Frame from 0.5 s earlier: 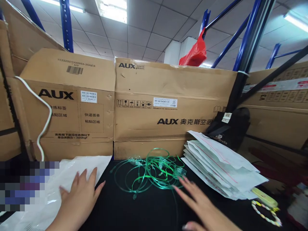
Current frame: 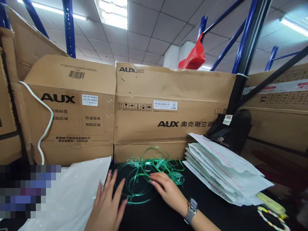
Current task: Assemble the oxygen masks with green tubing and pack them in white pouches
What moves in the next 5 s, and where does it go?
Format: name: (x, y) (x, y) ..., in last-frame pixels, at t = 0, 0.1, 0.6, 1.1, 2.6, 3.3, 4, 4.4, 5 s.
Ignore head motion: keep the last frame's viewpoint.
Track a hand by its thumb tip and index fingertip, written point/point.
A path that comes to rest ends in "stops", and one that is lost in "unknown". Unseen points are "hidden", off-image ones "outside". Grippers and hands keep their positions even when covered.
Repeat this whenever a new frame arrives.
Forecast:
clear green oxygen mask: (177, 178) (177, 178) (177, 178) (174, 175) (147, 207) (152, 212) (147, 195) (147, 197) (149, 198)
small metal nose clip: hidden hidden (149, 169) (149, 169) (149, 169) (161, 175) (163, 179) (160, 178) (151, 191)
left hand: (122, 196)/(125, 178) (130, 207)/(138, 193) (149, 209)/(150, 209) (144, 198)/(150, 217) (149, 208)/(152, 200) (153, 219)/(156, 199) (144, 201)/(147, 200) (142, 196)/(143, 204) (151, 212)/(154, 198)
right hand: (153, 183)/(148, 179) (161, 177)/(155, 172) (184, 175)/(175, 164) (180, 171)/(173, 169) (163, 180)/(162, 179) (161, 176)/(159, 177) (165, 174)/(165, 175) (162, 177)/(162, 179) (155, 184)/(159, 192)

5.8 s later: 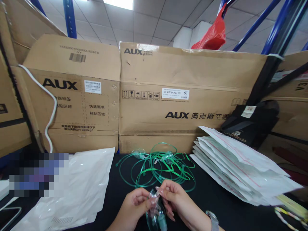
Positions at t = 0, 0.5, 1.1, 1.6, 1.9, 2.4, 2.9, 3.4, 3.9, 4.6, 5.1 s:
clear green oxygen mask: (156, 213) (157, 209) (159, 212) (160, 213) (159, 211) (157, 210) (160, 213) (160, 214) (157, 210) (161, 204) (161, 211)
small metal nose clip: (155, 197) (157, 196) (157, 200) (157, 204) (156, 201) (154, 199) (157, 202) (156, 201) (155, 201) (157, 196) (158, 200)
left hand: (156, 199)/(154, 201) (154, 199)/(152, 202) (154, 203)/(150, 205) (156, 209)/(153, 218) (154, 203)/(154, 213) (152, 199)/(151, 210) (157, 203)/(152, 215) (157, 203)/(154, 213) (155, 201)/(151, 213) (146, 183)/(152, 198) (158, 202)/(153, 206)
right hand: (159, 185)/(162, 193) (160, 183)/(155, 192) (160, 195)/(162, 199) (159, 194)/(165, 200) (159, 190)/(165, 198) (160, 184)/(162, 202) (157, 193)/(162, 201) (156, 193)/(160, 202) (159, 184)/(159, 200) (161, 187)/(164, 195) (157, 197)/(163, 198)

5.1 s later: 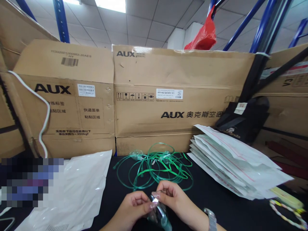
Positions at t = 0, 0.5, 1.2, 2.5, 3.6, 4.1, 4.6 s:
clear green oxygen mask: (158, 212) (155, 213) (155, 204) (154, 209) (153, 215) (155, 210) (154, 207)
small metal nose clip: (155, 201) (153, 201) (152, 196) (153, 200) (151, 201) (155, 195) (152, 195)
left hand: (155, 203)/(150, 207) (153, 203)/(148, 210) (148, 190)/(153, 198) (149, 193)/(150, 203) (150, 199)/(145, 204) (149, 189)/(153, 198) (148, 196)/(149, 201)
right hand: (154, 198)/(160, 198) (153, 194)/(157, 200) (155, 186)/(159, 194) (155, 197)/(160, 199) (155, 199)/(154, 198) (159, 190)/(161, 195) (156, 191)/(157, 194)

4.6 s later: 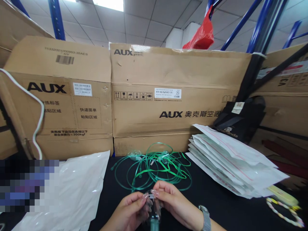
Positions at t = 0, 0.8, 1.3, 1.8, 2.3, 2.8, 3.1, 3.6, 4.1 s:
small metal nose clip: (151, 196) (150, 199) (148, 199) (147, 198) (147, 202) (148, 199) (150, 197) (150, 199) (148, 197)
left hand: (146, 197)/(148, 203) (146, 199)/(145, 204) (148, 195)/(147, 204) (147, 193)/(144, 204) (146, 192)/(148, 202) (146, 189)/(149, 198) (147, 191)/(149, 199) stops
right hand: (154, 192)/(156, 195) (150, 197)/(156, 200) (149, 197)/(152, 201) (151, 196)/(152, 201) (148, 204)/(157, 207) (152, 198)/(157, 199) (152, 197)/(158, 199) (150, 201)/(160, 201) (151, 198)/(152, 200)

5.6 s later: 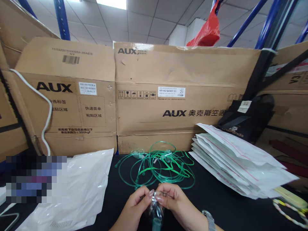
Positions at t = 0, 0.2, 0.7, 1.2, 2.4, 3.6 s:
clear green oxygen mask: (156, 210) (156, 212) (153, 209) (153, 208) (149, 199) (157, 217)
small metal nose clip: (154, 198) (155, 200) (152, 195) (154, 193) (151, 191) (160, 204)
left hand: (154, 192)/(150, 204) (155, 194)/(150, 206) (150, 190)/(150, 200) (152, 190)/(150, 199) (146, 185)/(146, 189) (158, 197)/(155, 213)
right hand: (156, 198)/(157, 199) (157, 200)/(158, 200) (156, 196)/(157, 199) (155, 198)/(158, 189) (158, 186)/(155, 192) (161, 209)/(164, 202)

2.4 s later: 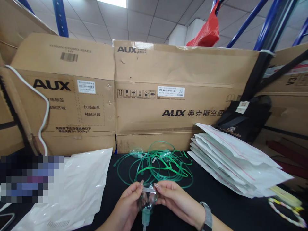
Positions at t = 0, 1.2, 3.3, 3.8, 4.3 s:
clear green oxygen mask: (148, 198) (155, 216) (156, 216) (153, 214) (154, 213)
small metal nose clip: (149, 190) (159, 203) (153, 203) (151, 200) (153, 197)
left hand: (145, 185)/(145, 188) (157, 196)/(153, 212) unknown
right hand: (157, 186)/(154, 191) (160, 208)/(163, 201) (154, 201)/(157, 203) (154, 200)/(154, 201) (153, 200)/(154, 201)

